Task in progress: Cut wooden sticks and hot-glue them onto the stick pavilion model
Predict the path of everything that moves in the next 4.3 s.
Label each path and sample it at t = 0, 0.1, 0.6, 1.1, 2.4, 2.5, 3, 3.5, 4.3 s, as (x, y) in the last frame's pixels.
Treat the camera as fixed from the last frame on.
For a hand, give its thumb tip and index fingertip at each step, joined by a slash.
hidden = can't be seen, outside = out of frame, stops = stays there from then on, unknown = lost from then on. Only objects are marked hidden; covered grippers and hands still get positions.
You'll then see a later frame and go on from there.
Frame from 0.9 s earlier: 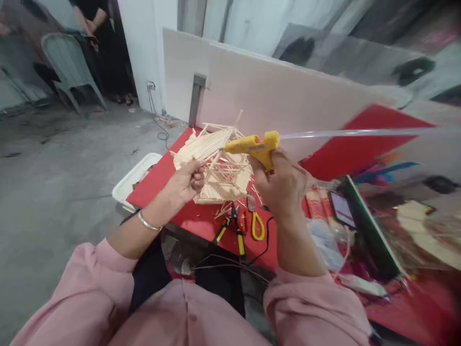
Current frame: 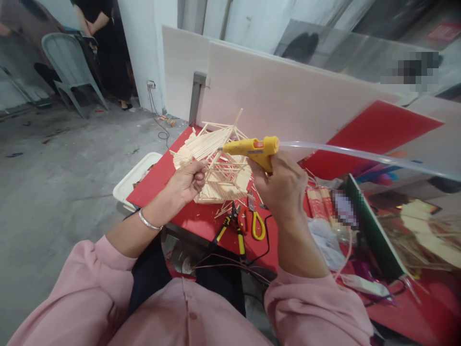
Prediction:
left hand: (206, 164)/(201, 166) (207, 164)/(201, 166) (208, 163)/(203, 166) (210, 163)/(202, 166) (209, 162)/(200, 166) (208, 162)/(200, 165) (207, 160)/(201, 161) (200, 154)/(198, 161) (206, 160)/(203, 161)

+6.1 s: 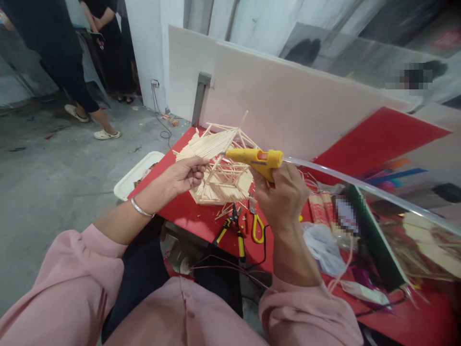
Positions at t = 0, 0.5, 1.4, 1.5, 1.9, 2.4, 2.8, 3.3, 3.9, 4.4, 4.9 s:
yellow hot glue gun: (260, 160) (260, 160) (260, 160) (259, 161) (259, 161) (260, 162) (302, 197) (284, 257) (292, 263) stops
red and yellow handled scissors: (252, 221) (252, 221) (252, 221) (252, 221) (252, 221) (252, 221) (252, 221) (252, 221) (255, 214) (256, 262) (253, 264)
thin wooden stick: (215, 158) (214, 158) (215, 158) (215, 159) (215, 158) (214, 159) (205, 168) (239, 229) (239, 230) (239, 228) (234, 235)
left hand: (208, 162)/(204, 163) (208, 162)/(203, 163) (212, 161)/(210, 162) (212, 161)/(209, 162) (211, 160)/(208, 161) (211, 160)/(206, 162) (205, 170)/(196, 171) (243, 241)/(232, 238) (243, 238)/(238, 235) (242, 235)/(238, 229) (236, 240)/(240, 239)
right hand: (254, 169)/(262, 165) (255, 169)/(263, 163) (254, 169)/(262, 169) (254, 169)/(262, 169) (254, 170)/(260, 169) (253, 169)/(262, 169) (285, 201)/(293, 212) (282, 261)/(285, 268) (249, 222)/(254, 210) (234, 266)/(247, 244) (229, 265)/(239, 236)

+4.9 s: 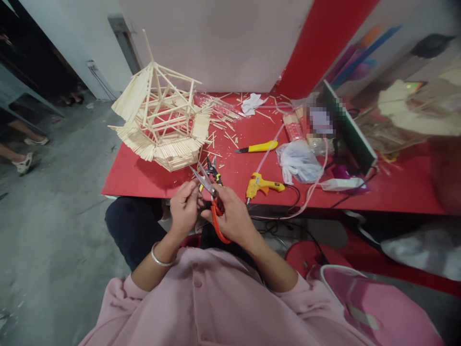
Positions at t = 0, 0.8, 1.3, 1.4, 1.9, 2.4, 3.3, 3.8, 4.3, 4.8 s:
yellow hot glue gun: (260, 185) (260, 185) (260, 185) (260, 185) (260, 185) (260, 185) (260, 185) (258, 186) (236, 158) (157, 55)
red and yellow handled scissors: (215, 201) (217, 211) (216, 211) (220, 211) (209, 205) (207, 205) (224, 166) (221, 169) stops
thin wooden stick: (198, 185) (204, 196) (198, 190) (196, 188) (195, 189) (194, 193) (185, 182) (147, 163) (136, 124) (144, 115)
left hand: (202, 187)/(204, 186) (199, 202)/(211, 196) (195, 195)/(201, 189) (193, 191)/(198, 186) (198, 191)/(199, 186) (199, 194)/(199, 189) (185, 183)/(185, 186) (148, 163)/(150, 167) (141, 129)/(136, 138) (144, 121)/(139, 128)
right hand: (201, 211)/(209, 184) (210, 214)/(206, 202) (209, 214)/(205, 211) (212, 210)/(208, 208) (205, 208)/(208, 192) (203, 211)/(203, 193) (224, 168)/(228, 164) (275, 188)/(270, 182) unknown

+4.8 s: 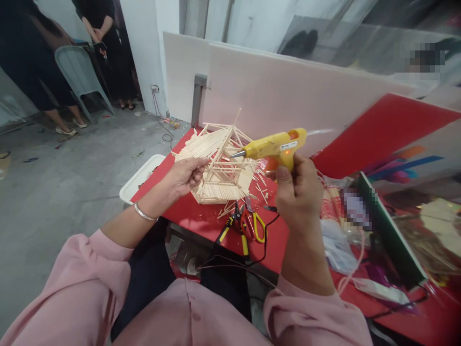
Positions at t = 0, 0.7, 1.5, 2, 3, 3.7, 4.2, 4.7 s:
yellow hot glue gun: (278, 148) (252, 135) (242, 134) (248, 134) (247, 136) (244, 135) (249, 139) (230, 142)
right hand: (277, 166)/(281, 152) (255, 155)/(273, 141) (255, 151)/(264, 143) (259, 152)/(266, 141) (260, 152)/(266, 143) (260, 152)/(267, 143) (258, 156)/(271, 148) (249, 159)/(255, 146)

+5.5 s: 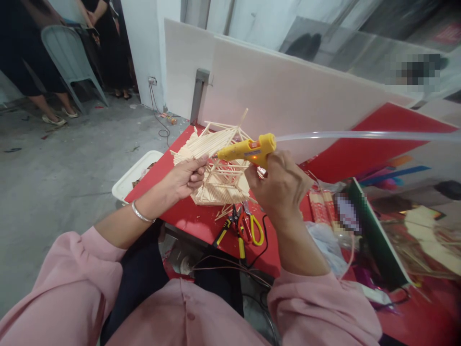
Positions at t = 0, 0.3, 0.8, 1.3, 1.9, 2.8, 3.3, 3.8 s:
yellow hot glue gun: (251, 151) (251, 151) (265, 154) (268, 151) (268, 151) stops
left hand: (210, 154)/(204, 164) (209, 155)/(202, 165) (214, 157)/(205, 163) (207, 149)/(201, 163) (199, 163)/(198, 167) (204, 163)/(202, 168) stops
right hand: (255, 163)/(260, 150) (254, 164)/(259, 151) (265, 167)/(273, 158) (264, 165)/(273, 159) (263, 164)/(274, 160) (260, 160)/(273, 154) stops

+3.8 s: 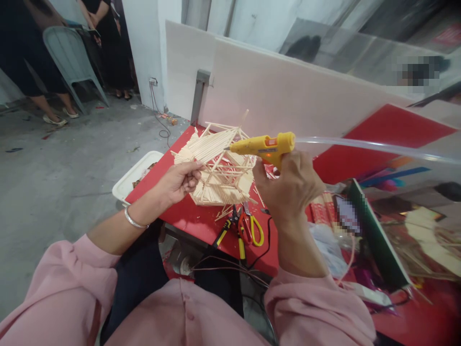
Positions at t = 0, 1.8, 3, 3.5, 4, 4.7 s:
yellow hot glue gun: (267, 148) (282, 247) stops
thin wooden stick: hidden hidden (240, 231) (220, 215) stops
left hand: (203, 164)/(203, 168) (227, 214)/(223, 208) (232, 240)/(223, 249) (212, 220)/(209, 226) (209, 216)/(207, 216) (208, 219)/(207, 218)
right hand: (260, 162)/(273, 152) (248, 253)/(241, 244) (255, 220)/(248, 218) (218, 239)/(223, 252) (226, 213)/(223, 211) (227, 212)/(225, 210)

